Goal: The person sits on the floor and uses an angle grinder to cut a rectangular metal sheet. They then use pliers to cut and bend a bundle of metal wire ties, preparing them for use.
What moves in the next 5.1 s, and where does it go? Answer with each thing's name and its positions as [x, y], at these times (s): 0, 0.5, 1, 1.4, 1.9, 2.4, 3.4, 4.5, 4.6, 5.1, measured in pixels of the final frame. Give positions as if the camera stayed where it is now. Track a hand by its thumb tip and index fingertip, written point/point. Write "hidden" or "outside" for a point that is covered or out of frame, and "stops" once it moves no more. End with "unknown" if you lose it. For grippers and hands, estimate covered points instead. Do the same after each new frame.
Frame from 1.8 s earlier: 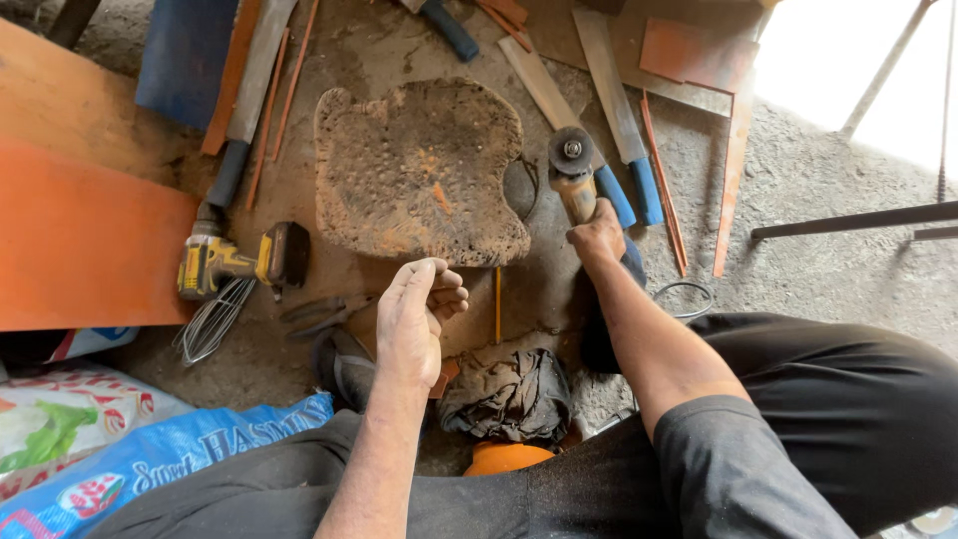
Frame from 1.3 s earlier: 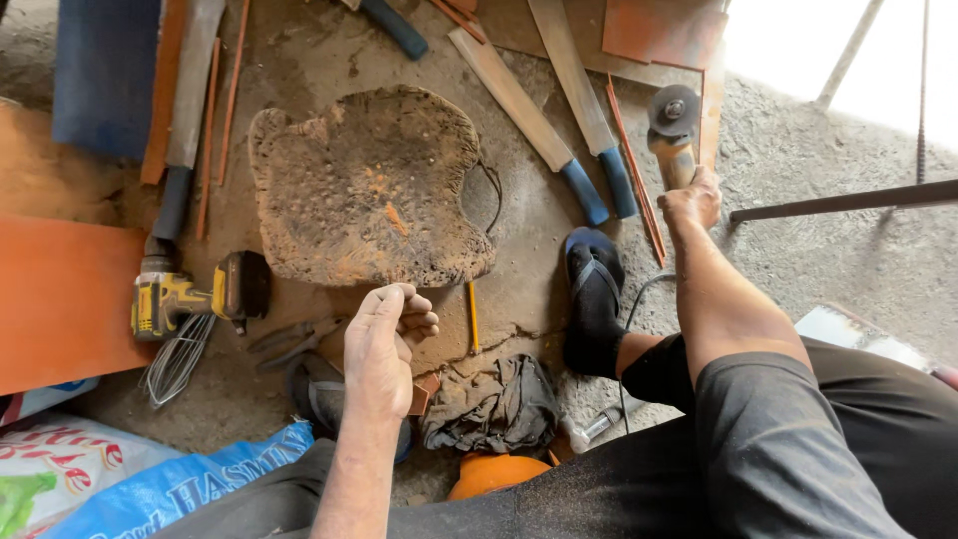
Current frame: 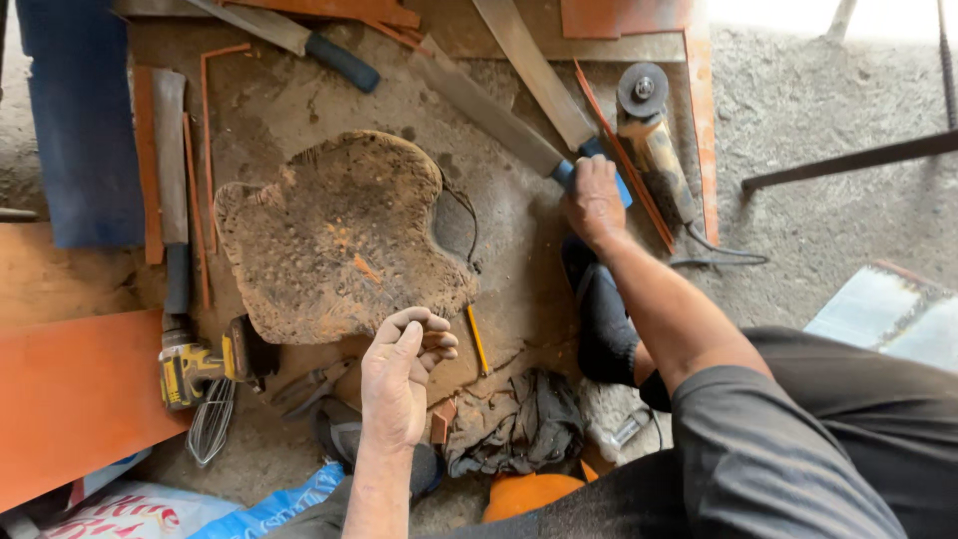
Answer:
long knife with blue handle: [512, 132] [535, 124] [565, 138] [595, 108] [578, 65] [566, 66] [405, 299] stops
long knife with blue handle: [551, 96] [553, 94] [574, 121] [605, 92] [601, 52] [599, 53] [446, 274] stops
dark grey rag: [513, 427] [513, 427] [513, 427] [513, 427] [513, 427] [513, 427] [513, 427] [388, 393] [354, 379] [287, 408]
left hand: [411, 330]/[424, 316] [416, 332]/[430, 319] [419, 348]/[430, 333] [418, 363]/[433, 348] [420, 349]/[433, 336] [432, 343]/[442, 331] [227, 458]/[313, 369] [270, 370]/[280, 340] [298, 384]/[328, 334] [246, 408]/[262, 373]
right hand: [569, 193]/[576, 167] [599, 185]/[611, 163] [583, 235]/[595, 217] [573, 191]/[595, 184] [554, 168]/[589, 143] [538, 156]/[572, 137] [322, 345]/[311, 310] [416, 386]/[384, 360] [361, 370]/[340, 334] [409, 353]/[398, 355]

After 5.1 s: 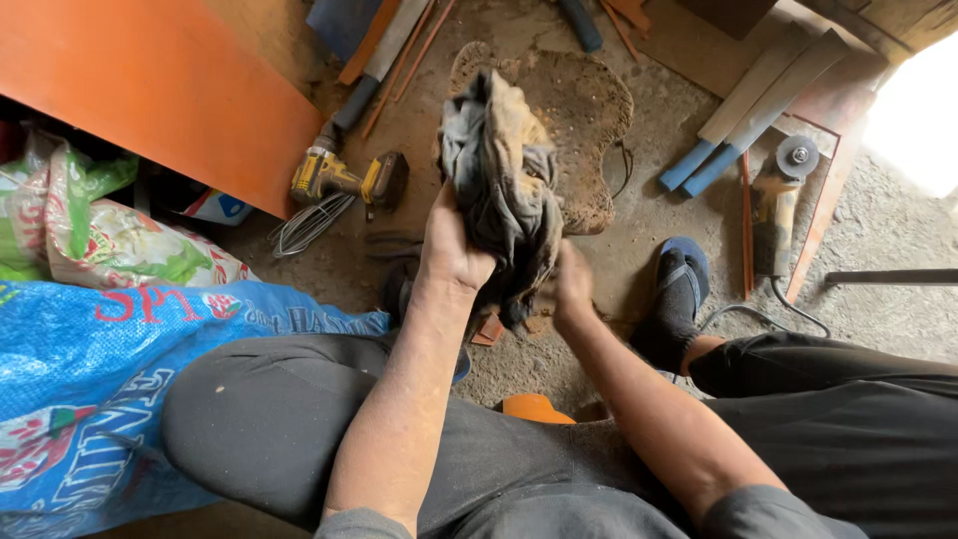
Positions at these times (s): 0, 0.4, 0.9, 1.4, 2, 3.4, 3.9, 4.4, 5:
dark grey rag: [501, 187] [585, 138] [522, 185] [551, 181] [705, 224] [550, 424] [522, 349] [606, 392] [635, 360]
left hand: [461, 177]/[486, 162] [406, 162]/[419, 149] [506, 181]/[512, 173] [496, 170]/[522, 174] [514, 186]/[516, 167] unknown
right hand: [564, 232]/[543, 236] [710, 105]/[682, 96] [519, 179]/[511, 169] [554, 193]/[560, 145] [685, 231]/[693, 189] [625, 446]/[569, 388] [586, 379]/[545, 353] [580, 381]/[566, 341] [505, 346]/[488, 341]

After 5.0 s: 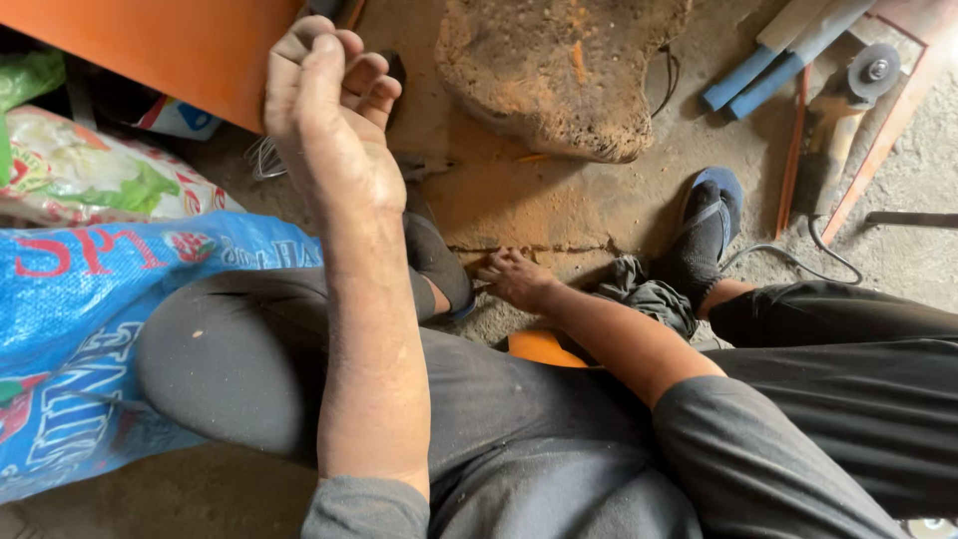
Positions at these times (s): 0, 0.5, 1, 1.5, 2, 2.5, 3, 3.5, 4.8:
pliers with blue handles: [376, 172] [376, 172] [393, 163] [491, 174] [537, 243] stops
yellow cordless drill: [389, 69] [389, 69] [389, 69] [389, 69] [389, 69] [306, 73] [348, 81] [406, 49] outside
left hand: [318, 38]/[320, 23] [439, 106]/[439, 101] [412, 177]/[404, 165] [480, 186]/[475, 183] [450, 192]/[442, 193] [329, 94]/[329, 111] [356, 103]/[323, 119] [353, 62]/[375, 45] [607, 151]/[626, 133]
right hand: [501, 292]/[483, 286] [533, 167]/[519, 155] [701, 125]/[696, 106] [694, 124]/[692, 102] [690, 142]/[662, 117] [664, 162]/[658, 137] [652, 200]/[649, 172] [696, 186]/[697, 157] [863, 94]/[841, 75]

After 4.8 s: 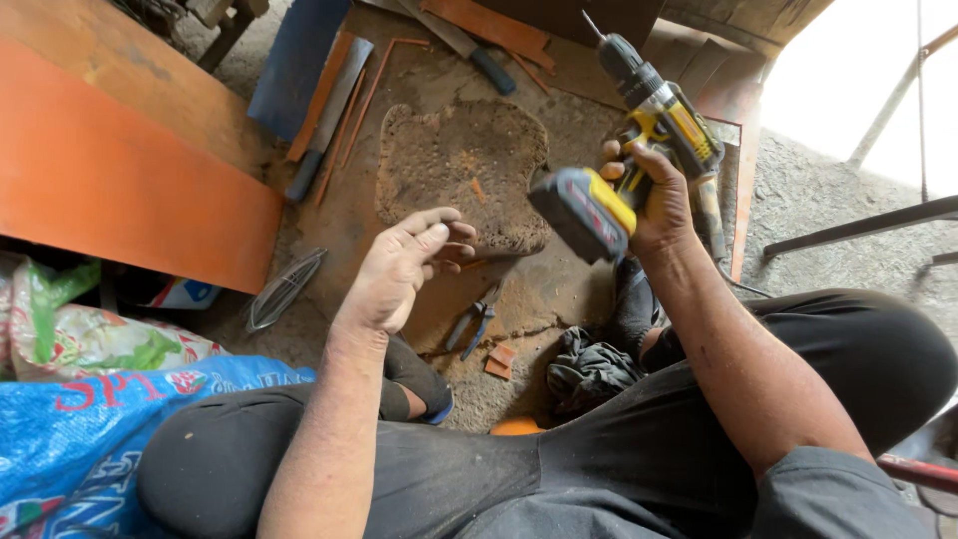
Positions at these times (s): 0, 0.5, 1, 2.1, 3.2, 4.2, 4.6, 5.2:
yellow cordless drill: [647, 142] [656, 124] [650, 141] [675, 183] [619, 233] [633, 214] stops
bundle of metal wire: [284, 290] [284, 290] [284, 290] [284, 290] [284, 290] [284, 290] [273, 287] [307, 260]
left hand: [442, 230]/[459, 215] [429, 221]/[443, 210] [422, 226]/[436, 214] [410, 214]/[425, 201] [442, 228]/[454, 223] [367, 217]/[370, 212] [311, 257]/[297, 248] [300, 269]/[294, 267]
right hand: [633, 151]/[622, 142] [618, 143]/[633, 119] [618, 154]/[627, 132] [659, 178]/[669, 171] [621, 210]/[623, 216] [537, 77]/[529, 74] [500, 300]/[515, 290] [482, 307]/[488, 303]

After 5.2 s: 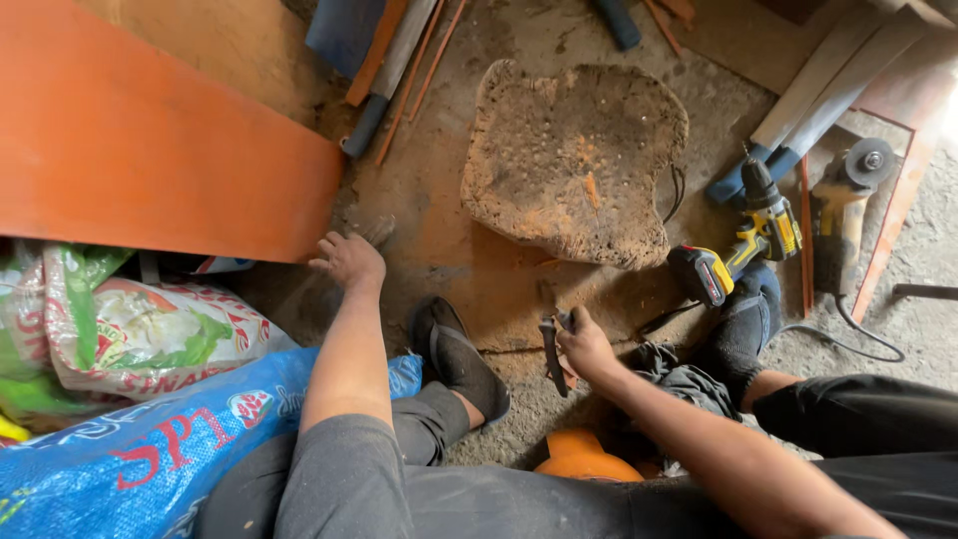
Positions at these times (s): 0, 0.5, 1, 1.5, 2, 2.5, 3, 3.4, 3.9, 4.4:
pliers with blue handles: [557, 337] [648, 247] [642, 275] [652, 284] stops
bundle of metal wire: [367, 240] [416, 220] [531, 329] [563, 356] [630, 370] [678, 431] [655, 391] [727, 423] [696, 398] [708, 413]
left hand: [357, 246]/[349, 242] [397, 165]/[384, 179] [517, 259]/[498, 255] [544, 300]/[530, 277] [597, 339]/[583, 299] [649, 413]/[674, 349] [626, 359]/[616, 291] [651, 380]/[659, 301] [645, 368]/[624, 280] [645, 381]/[642, 294]
right hand: [560, 327]/[567, 322] [658, 230]/[666, 226] [638, 233]/[650, 210] [633, 250]/[633, 229] [618, 390]/[620, 291] [675, 354]/[606, 342] [689, 331]/[679, 291] [709, 317]/[694, 275] [670, 349]/[668, 324] [692, 312]/[676, 304]

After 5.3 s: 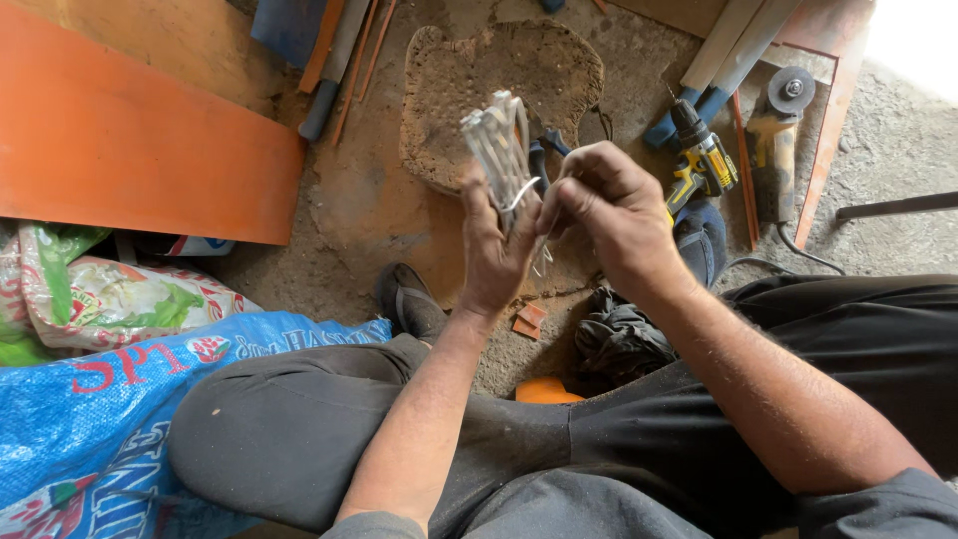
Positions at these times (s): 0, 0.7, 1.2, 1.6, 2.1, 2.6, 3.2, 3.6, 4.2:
bundle of metal wire: [509, 180] [449, 184] [666, 232] [613, 235] [569, 228] [554, 225] [559, 248] [553, 245] [508, 256]
left hand: [532, 197]/[507, 159] [473, 178]/[441, 158] [617, 267]/[623, 221] [621, 259]/[633, 254] [635, 268]/[650, 270] [632, 255]/[642, 251] [603, 238]/[620, 245] [550, 212]/[571, 220] [493, 214]/[503, 218]
right hand: [563, 186]/[561, 179] [594, 172]/[595, 164] [714, 90]/[695, 86] [716, 89]/[695, 85] [703, 88]/[686, 92] [717, 85]/[696, 93] [712, 73]/[687, 84] [556, 188]/[550, 196] [543, 205]/[541, 205]

